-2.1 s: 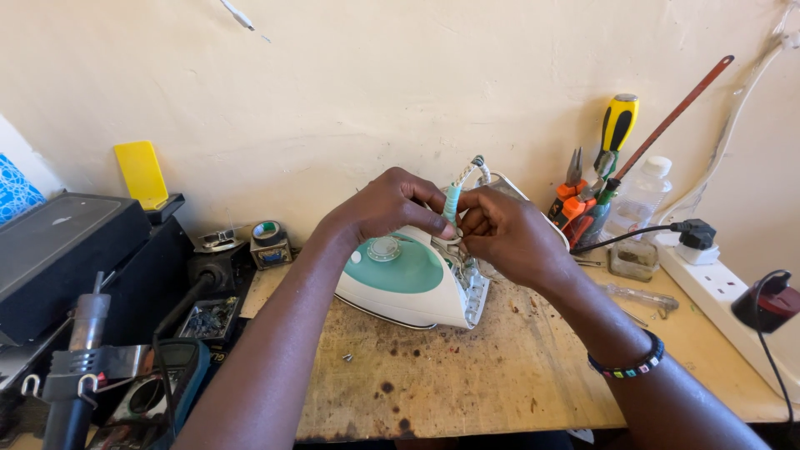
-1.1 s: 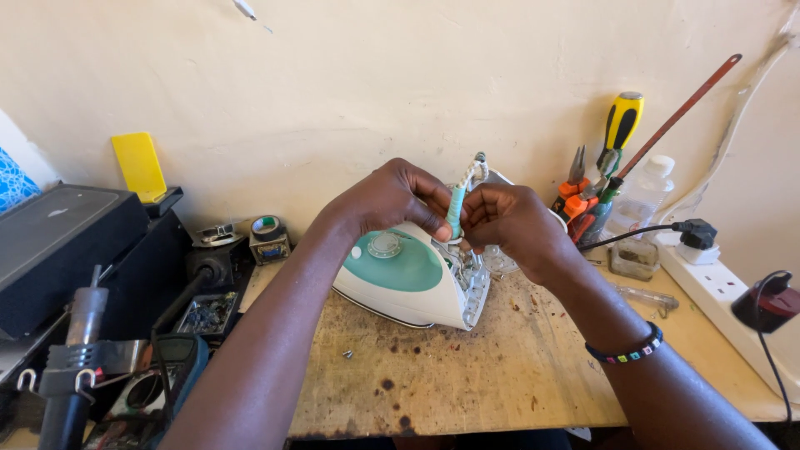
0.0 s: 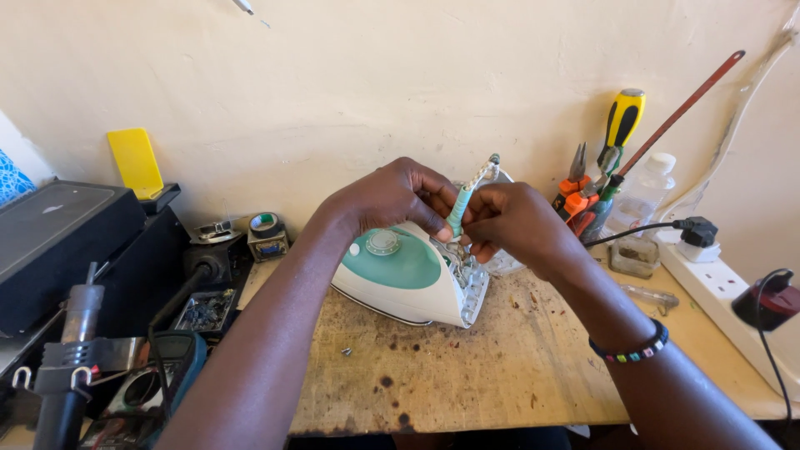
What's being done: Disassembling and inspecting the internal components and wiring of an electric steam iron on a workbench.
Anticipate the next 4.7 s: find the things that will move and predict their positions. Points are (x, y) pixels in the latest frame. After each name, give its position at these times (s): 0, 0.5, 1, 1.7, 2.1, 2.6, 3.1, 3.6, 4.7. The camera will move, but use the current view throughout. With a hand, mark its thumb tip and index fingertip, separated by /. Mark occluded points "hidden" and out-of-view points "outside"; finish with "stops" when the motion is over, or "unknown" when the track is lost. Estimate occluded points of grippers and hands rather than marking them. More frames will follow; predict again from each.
white plastic iron heel cover: (506, 259) (506, 259) (510, 243) (513, 219) (515, 210) (516, 207) (506, 207) (481, 207) (471, 268)
left hand: (455, 250)/(472, 217) (452, 253)/(469, 220) (447, 244)/(466, 223) (454, 248)/(464, 219) (454, 246)/(465, 219) (456, 242)/(464, 213) (456, 240)/(456, 197) (452, 242)/(457, 199) (447, 245)/(467, 222)
right hand: (464, 235)/(462, 224) (499, 221)/(494, 208) (514, 223)/(524, 225) (504, 201)/(514, 174) (512, 183)/(504, 152) (519, 170)/(502, 150) (506, 171)/(494, 137) (458, 231)/(461, 178) (487, 239)/(474, 224)

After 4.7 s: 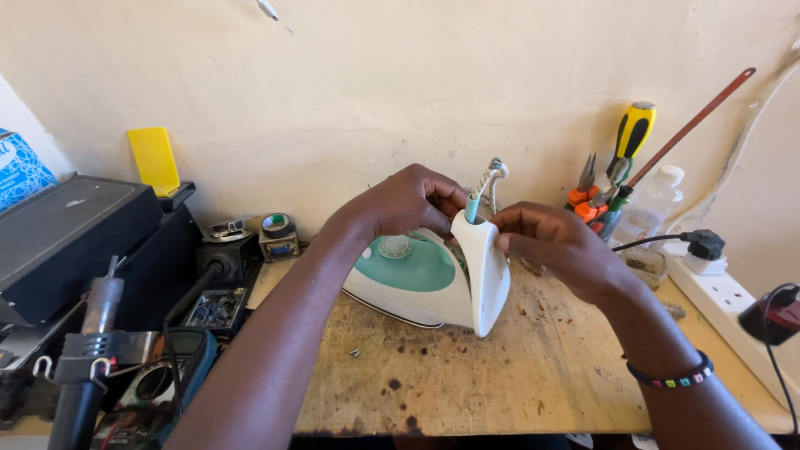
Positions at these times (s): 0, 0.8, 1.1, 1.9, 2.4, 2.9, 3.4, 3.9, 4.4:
white plastic iron heel cover: (485, 271) (503, 255) (501, 258) (503, 259) (501, 272) (491, 282) (485, 284) (483, 274) (475, 264)
left hand: (460, 249)/(480, 226) (460, 243)/(475, 214) (463, 245)/(479, 215) (459, 226)/(485, 201) (482, 222)/(491, 202) (477, 214)/(478, 211) (474, 211)/(476, 213) (473, 206)/(477, 202) (473, 207)/(478, 205)
right hand: (500, 244)/(486, 229) (487, 252)/(477, 220) (485, 246)/(473, 224) (489, 243)/(475, 230) (476, 261)/(471, 226) (459, 272)/(462, 236) (465, 269)/(471, 225) (462, 273)/(472, 228) (455, 266)/(465, 222)

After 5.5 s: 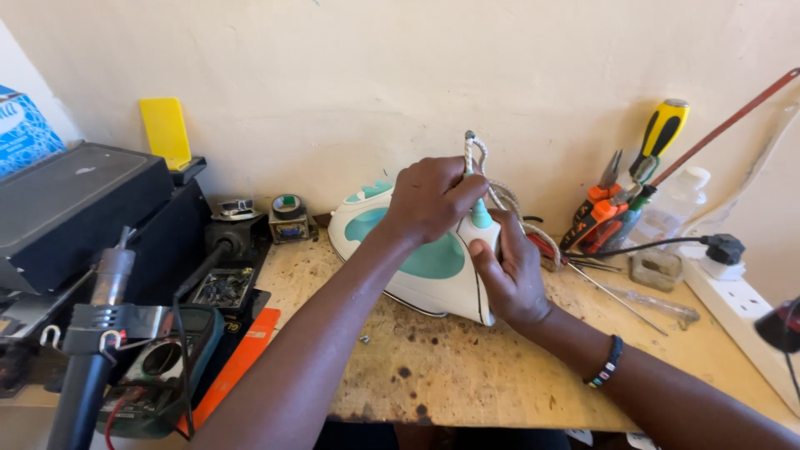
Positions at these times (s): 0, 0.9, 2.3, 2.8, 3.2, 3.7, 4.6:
white and teal steam iron: (419, 256) (402, 242) (401, 249) (399, 225) (440, 167) (460, 168) (463, 169)
white plastic iron heel cover: (484, 256) (477, 259) (473, 274) (451, 251) (457, 100) (455, 60) (465, 64)
left hand: (483, 181)/(475, 199) (495, 320)/(445, 228) (471, 276)/(437, 241) (451, 245)/(416, 219) (442, 73)/(462, 93) (409, 22)/(382, 76) (471, 82)/(453, 58)
right hand: (477, 244)/(479, 218) (468, 234)/(469, 205) (462, 257)/(423, 205) (467, 283)/(446, 195) (459, 165)/(473, 75) (483, 93)/(484, 57) (489, 80)/(485, 57)

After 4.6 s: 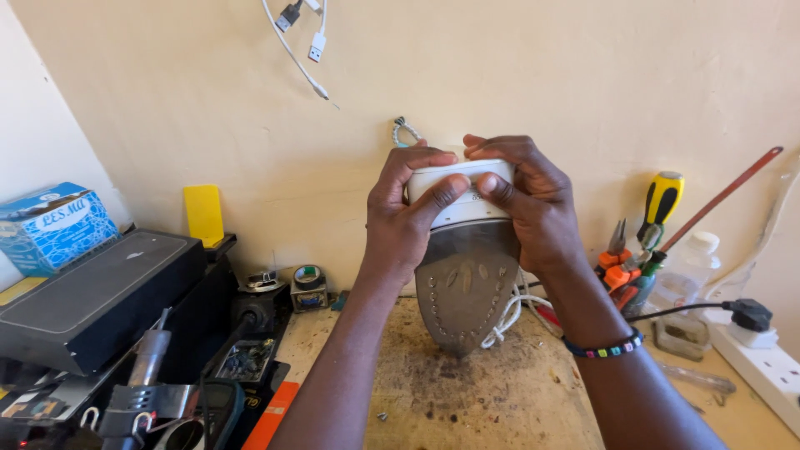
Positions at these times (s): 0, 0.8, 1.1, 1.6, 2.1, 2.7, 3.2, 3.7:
white and teal steam iron: (462, 252) (443, 267) (432, 281) (435, 323) (427, 358) (458, 351) (474, 365) (459, 342)
white plastic iron heel cover: (458, 165) (431, 186) (403, 229) (400, 362) (381, 411) (521, 409) (535, 401) (548, 350)
left hand: (464, 180)/(447, 160) (422, 217)/(407, 197) (388, 293)/(369, 269) (399, 348)/(367, 241) (389, 393)/(397, 274) (518, 384)/(515, 307) (544, 358)/(492, 320) (555, 320)/(489, 302)
right hand: (479, 177)/(475, 157) (460, 219)/(461, 184) (440, 299)/(456, 187) (490, 409)/(439, 289) (471, 313)/(451, 271) (430, 293)/(407, 262) (490, 279)/(469, 250) (559, 294)/(546, 280)

